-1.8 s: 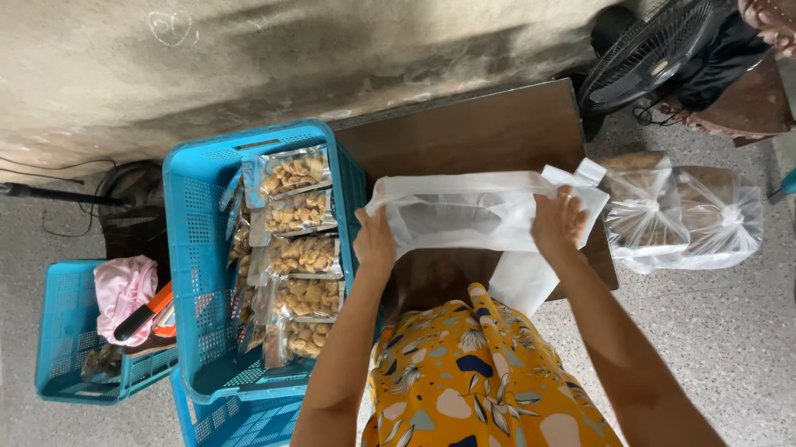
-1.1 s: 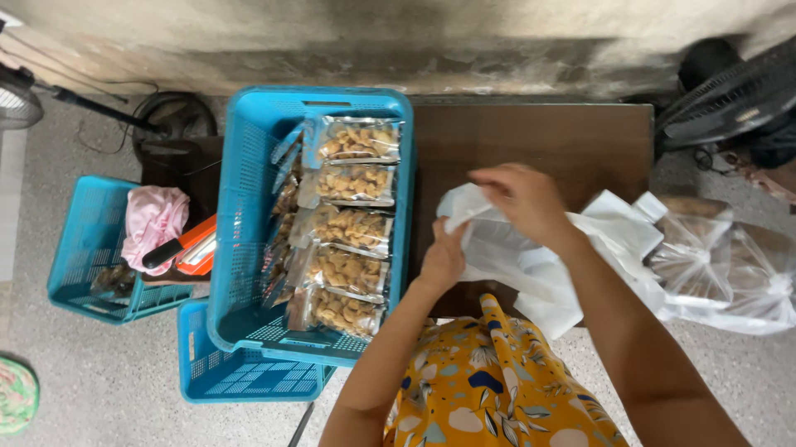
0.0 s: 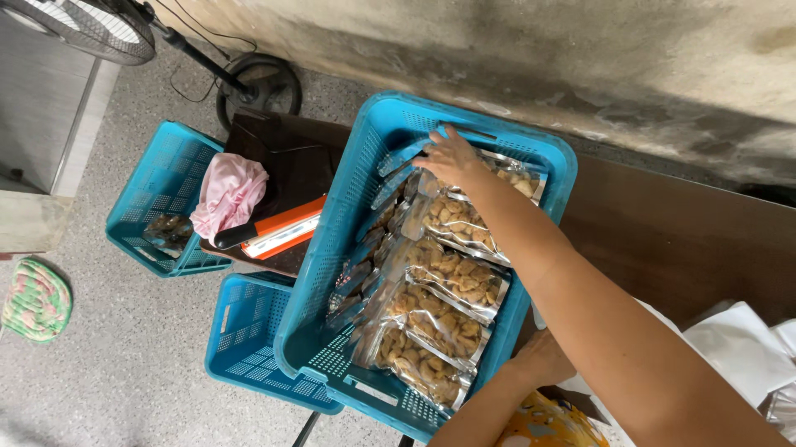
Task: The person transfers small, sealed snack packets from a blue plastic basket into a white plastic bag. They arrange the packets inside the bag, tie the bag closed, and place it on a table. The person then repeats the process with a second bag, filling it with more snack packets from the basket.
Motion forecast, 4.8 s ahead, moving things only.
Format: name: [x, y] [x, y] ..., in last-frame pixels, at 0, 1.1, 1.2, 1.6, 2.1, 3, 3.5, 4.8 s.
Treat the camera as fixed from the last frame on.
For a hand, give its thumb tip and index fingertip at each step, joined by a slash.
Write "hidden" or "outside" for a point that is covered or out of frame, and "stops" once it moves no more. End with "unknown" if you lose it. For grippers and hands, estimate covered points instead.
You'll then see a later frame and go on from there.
white plastic bag: [622, 366] outside outside outside outside [695, 349] [745, 421] outside
clear snack packet: [507, 178] [716, 372] [675, 349] [652, 329] [663, 328] stops
clear snack packet: [460, 222] [460, 222] [460, 222] [460, 222] [460, 222] [480, 225] [684, 342] [657, 323]
clear snack packet: [454, 273] [454, 273] [454, 273] [454, 273] [454, 273] [454, 273] [454, 273] [434, 264]
left hand: [581, 345]/[587, 319] [586, 343]/[576, 283] [583, 346]/[573, 286] [581, 352]/[590, 293] [590, 352]/[604, 309] [574, 350]/[587, 319] [576, 345]/[575, 302] [397, 247]/[390, 237]
right hand: [435, 171]/[420, 167] [785, 430]/[792, 417] [723, 388]/[727, 377] [662, 327]/[675, 322] [621, 348]/[619, 343] [461, 190]/[456, 182] [793, 445]/[782, 415] [614, 373]/[614, 360]

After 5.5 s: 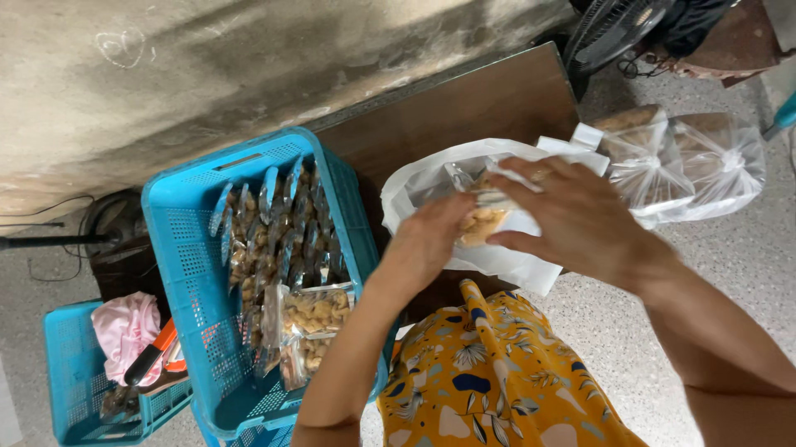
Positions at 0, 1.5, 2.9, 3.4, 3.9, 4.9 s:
white plastic bag: [454, 199] [454, 199] [487, 220] [472, 200] [456, 214] [456, 214]
clear snack packet: [483, 217] [501, 216] hidden [506, 215] stops
clear snack packet: [316, 309] [322, 311] [451, 226] [449, 187] [440, 183] [440, 183]
clear snack packet: [311, 356] [311, 356] [311, 356] [311, 356] [311, 356] [411, 227]
left hand: [448, 224]/[463, 203] [264, 310]/[258, 302] [430, 246]/[419, 217] [410, 223]/[407, 189] [292, 311]/[274, 300] [370, 251]/[386, 220]
right hand: [500, 240]/[498, 176] [523, 233]/[518, 215] [465, 234]/[465, 230] [453, 199]/[451, 194] [448, 210]/[456, 203] [443, 255]/[440, 179]

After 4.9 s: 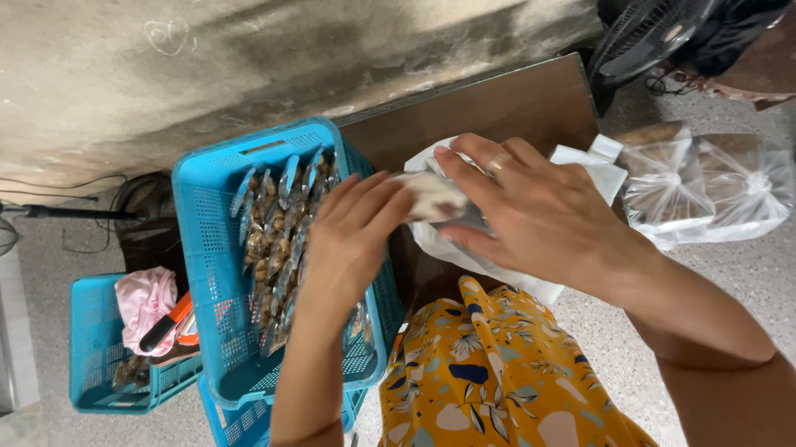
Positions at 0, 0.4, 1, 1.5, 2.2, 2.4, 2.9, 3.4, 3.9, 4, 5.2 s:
white plastic bag: [454, 217] [454, 217] [478, 201] [468, 198] [468, 198] [468, 198] [468, 198] [473, 210] stops
clear snack packet: [427, 199] [474, 205] [444, 188] [430, 184] [427, 186] hidden hidden hidden hidden hidden hidden
clear snack packet: hidden hidden hidden hidden [320, 267] [314, 252] [473, 206] [475, 221] [490, 224] stops
left hand: [387, 223]/[404, 195] [461, 217]/[470, 200] [414, 223]/[409, 198] [365, 226]/[350, 202] [296, 283]/[298, 277] [274, 283]/[273, 262] [457, 207]/[459, 190] [450, 259]/[452, 244] [462, 263]/[465, 241] [456, 256]/[462, 230] [282, 305]/[287, 293]
right hand: [454, 231]/[457, 160] [500, 215]/[504, 218] [451, 216]/[452, 212] [422, 204]/[436, 196] [485, 232]/[478, 225] [491, 182]/[483, 162] [483, 206]/[485, 194] [488, 239]/[484, 231] [486, 235]/[488, 235] [485, 237]/[488, 238] [454, 258]/[452, 244]

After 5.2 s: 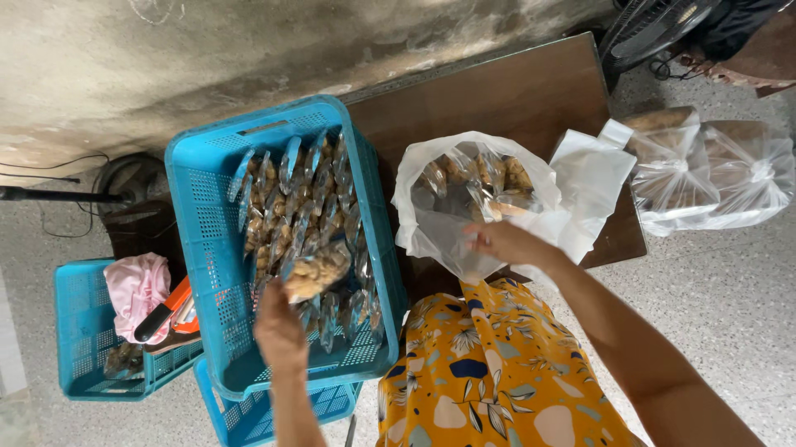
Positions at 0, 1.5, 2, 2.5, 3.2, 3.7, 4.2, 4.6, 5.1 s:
white plastic bag: [475, 205] [482, 210] [486, 204] [492, 198] [495, 194] [499, 191] [498, 187] [488, 196] [480, 190]
clear snack packet: [316, 272] [465, 198] [459, 203] [459, 203] hidden hidden hidden hidden hidden
left hand: [286, 294]/[291, 282] [455, 262]/[451, 263] [435, 232]/[446, 207] [412, 212]/[415, 175] [407, 204]/[408, 163] [407, 205]/[407, 163] [413, 196]/[409, 152] [407, 198]/[393, 185] [381, 190]/[397, 186]
right hand: [465, 247]/[462, 232] [471, 228]/[471, 218] [475, 216]/[480, 207] [519, 208]/[521, 174] [490, 215]/[497, 177] [455, 216]/[460, 168] [450, 202]/[436, 172] [566, 210]/[578, 195] [558, 180]/[554, 178]

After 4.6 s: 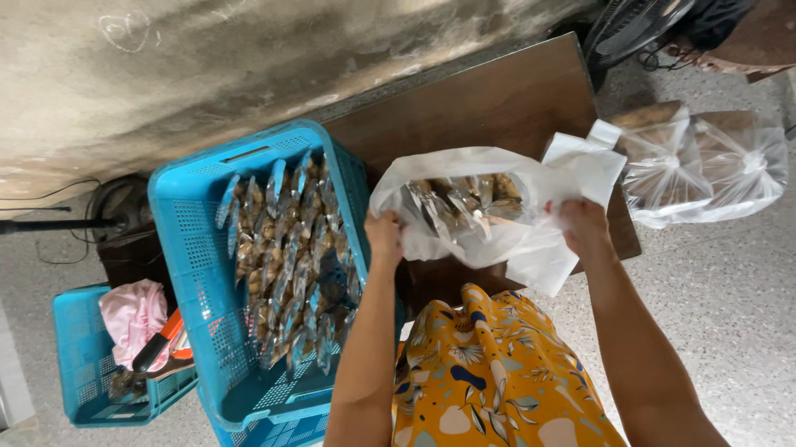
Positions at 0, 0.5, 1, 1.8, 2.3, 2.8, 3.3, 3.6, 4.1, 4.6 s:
white plastic bag: [473, 205] [466, 199] [474, 196] [477, 185] [484, 201] [484, 201] [484, 201] [491, 198] [482, 204] [471, 208]
clear snack packet: hidden hidden hidden hidden hidden [302, 249] [505, 222] [491, 215] [428, 226] [428, 229]
left hand: [393, 209]/[379, 196] [367, 202]/[383, 197] [369, 209]/[382, 206] [399, 229]/[400, 191] [332, 241]/[318, 236] [268, 274]/[268, 259] [489, 230]/[497, 199] [432, 234]/[383, 201] [404, 246]/[374, 213] [372, 248]/[352, 228]
right hand: [554, 212]/[565, 195] [545, 181]/[541, 178] [570, 161]/[565, 158] [481, 183]/[486, 149] [480, 248]/[480, 238] [499, 192]/[493, 168] [511, 224]/[527, 212] [526, 228]/[526, 225] [444, 243]/[438, 230] [428, 237]/[434, 225]

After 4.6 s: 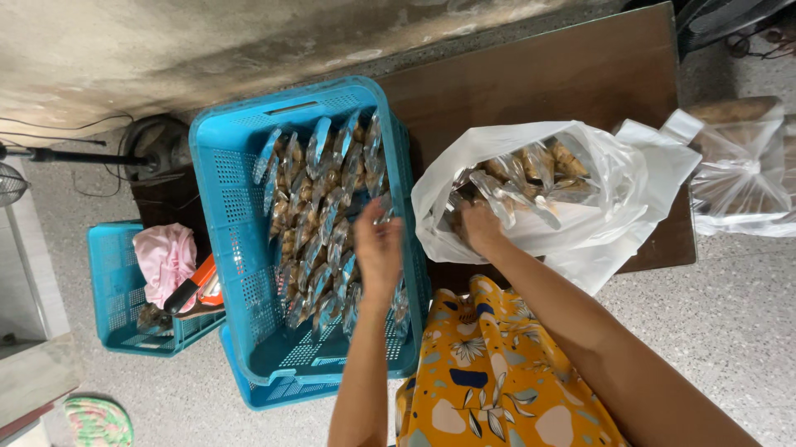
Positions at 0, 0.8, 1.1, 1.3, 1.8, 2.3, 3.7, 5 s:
white plastic bag: [522, 199] [522, 199] [522, 199] [522, 199] [522, 193] [533, 185] [526, 177] [529, 192]
clear snack packet: hidden [354, 239] [548, 209] [560, 189] [525, 163] [507, 160] [512, 150] hidden
clear snack packet: hidden hidden hidden hidden hidden hidden [334, 202] [540, 137]
left hand: [401, 229]/[383, 206] [323, 267]/[327, 246] [519, 218]/[550, 177] [519, 182]/[518, 110] [474, 98]/[467, 100] [490, 107]/[488, 110] [301, 239]/[305, 209] [476, 104]/[469, 108]
right hand: [457, 224]/[464, 213] [521, 213]/[514, 172] [535, 227]/[534, 162] [609, 192]/[605, 156] [548, 181]/[541, 158] [506, 160]/[507, 143] [551, 179]/[569, 119] [562, 142]/[553, 124]

